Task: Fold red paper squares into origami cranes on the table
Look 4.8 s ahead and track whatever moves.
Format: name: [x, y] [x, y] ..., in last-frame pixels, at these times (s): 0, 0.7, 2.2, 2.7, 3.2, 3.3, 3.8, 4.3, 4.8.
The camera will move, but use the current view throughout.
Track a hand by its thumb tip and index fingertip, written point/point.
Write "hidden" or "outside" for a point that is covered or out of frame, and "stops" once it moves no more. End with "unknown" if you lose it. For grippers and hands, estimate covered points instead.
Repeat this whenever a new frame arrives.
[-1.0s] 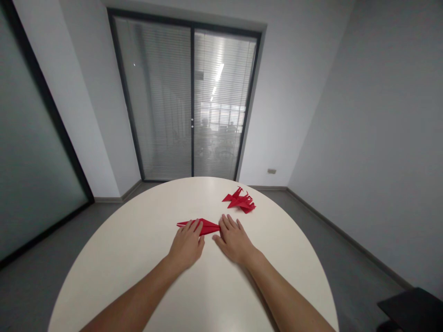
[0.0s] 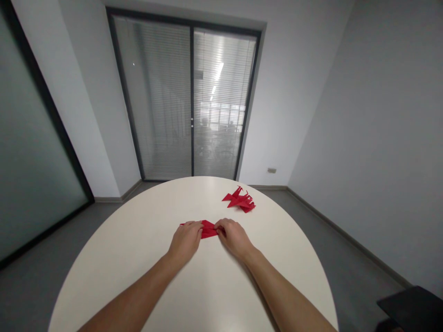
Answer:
left hand: [200, 229]/[206, 227] [200, 230]/[207, 225] [206, 235]/[207, 224] [206, 235]/[209, 224] [205, 235]/[209, 224] [206, 236]/[210, 224] [205, 236]/[211, 227] [201, 229]/[206, 230] [200, 224]/[200, 230]
right hand: [222, 231]/[215, 230] [202, 254]/[201, 228] [222, 231]/[214, 231] [224, 230]/[218, 232] [226, 232]/[217, 231] [226, 230]/[218, 229] [226, 226]/[221, 225] [219, 234]/[214, 231] [219, 228]/[217, 231]

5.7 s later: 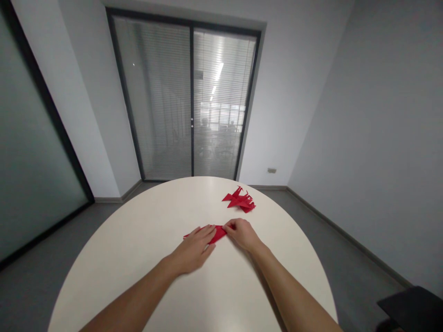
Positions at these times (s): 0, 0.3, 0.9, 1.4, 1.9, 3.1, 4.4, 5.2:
left hand: [215, 246]/[220, 231] [214, 248]/[220, 232] [211, 242]/[211, 227] [209, 237]/[212, 232] [204, 232]/[210, 232] [208, 238]/[212, 236] [209, 252]/[218, 236] [215, 265]/[221, 243]
right hand: [225, 226]/[224, 231] [223, 227]/[219, 224] [218, 236]/[213, 238] [221, 235]/[219, 238] [223, 232]/[219, 233] [226, 244]/[210, 245] [221, 237]/[215, 233] [221, 230]/[219, 229]

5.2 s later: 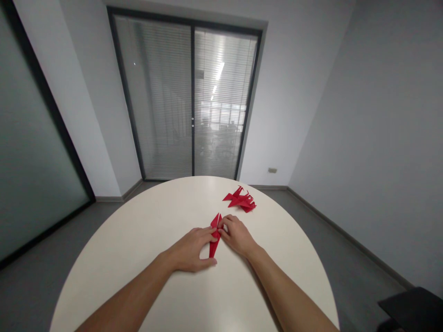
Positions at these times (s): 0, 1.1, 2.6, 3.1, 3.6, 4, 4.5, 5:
left hand: [215, 264]/[221, 242] [206, 236]/[210, 239] [205, 234]/[207, 237] [207, 235]/[209, 238] [207, 233]/[210, 236] [206, 233]/[209, 235] [204, 230]/[208, 230] [203, 226]/[208, 224]
right hand: [221, 229]/[219, 229] [219, 239]/[219, 240] [217, 237]/[216, 238] [220, 233]/[215, 232] [216, 232]/[211, 233] [217, 232]/[211, 232] [218, 230]/[214, 224] [214, 234]/[211, 231]

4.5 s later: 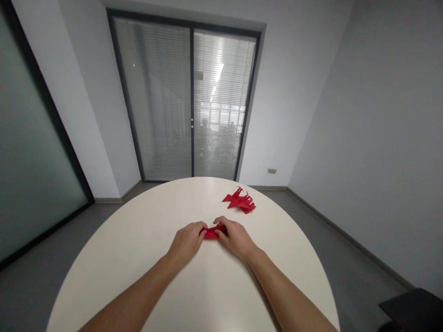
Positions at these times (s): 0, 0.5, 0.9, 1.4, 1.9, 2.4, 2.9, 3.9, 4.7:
red origami paper: [210, 233] [208, 231] [209, 232] [207, 234] [209, 222] [210, 226] stops
left hand: [203, 232]/[207, 232] [202, 228]/[207, 225] [206, 228]/[209, 228] [210, 228]/[210, 229] [209, 226]/[206, 224] [212, 225]/[209, 226] [212, 227]/[203, 217] stops
right hand: [218, 232]/[214, 225] [214, 235]/[211, 232] [217, 235]/[210, 235] [213, 235]/[207, 234] [219, 226]/[214, 219] [212, 228]/[220, 220] [214, 226]/[219, 217] [214, 228]/[214, 225] [216, 226]/[214, 221]

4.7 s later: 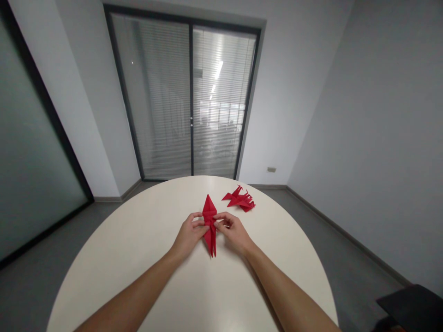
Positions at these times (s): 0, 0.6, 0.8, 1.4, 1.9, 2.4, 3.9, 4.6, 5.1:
red origami paper: [210, 224] [211, 224] [211, 224] [210, 223] [211, 220] [212, 215] [212, 225] stops
left hand: [212, 225]/[204, 216] [210, 223]/[201, 220] [211, 224]/[206, 221] [210, 222]/[211, 219] [209, 222]/[212, 223] [208, 220]/[208, 220] [212, 229]/[209, 230] [212, 226]/[205, 221] [209, 225]/[206, 223]
right hand: [215, 223]/[213, 219] [214, 225]/[215, 219] [213, 226]/[214, 219] [213, 224]/[213, 217] [214, 223]/[214, 223] [214, 225]/[211, 225] [214, 228]/[217, 228] [215, 226]/[219, 219] [216, 225]/[215, 225]

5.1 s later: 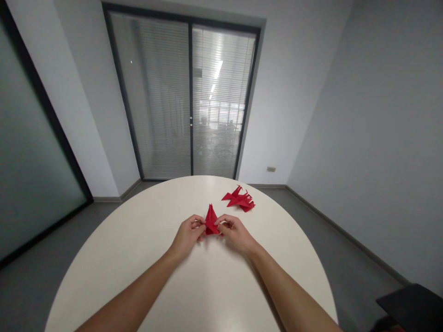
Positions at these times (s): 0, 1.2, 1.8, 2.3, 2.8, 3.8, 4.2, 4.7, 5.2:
red origami paper: [211, 222] [212, 224] [210, 224] [212, 227] [213, 232] stops
left hand: [209, 225]/[206, 224] [209, 224]/[208, 221] [210, 225]/[211, 223] [211, 228]/[214, 226] [214, 233]/[215, 233] [215, 231]/[213, 231] [216, 233]/[213, 230] [214, 227]/[213, 225] [213, 227]/[212, 223]
right hand: [216, 225]/[215, 226] [215, 225]/[215, 223] [214, 223]/[215, 219] [217, 220]/[217, 222] [222, 216]/[221, 214] [220, 220]/[220, 210] [221, 219]/[220, 211] [220, 223]/[221, 216] [220, 224]/[223, 221]

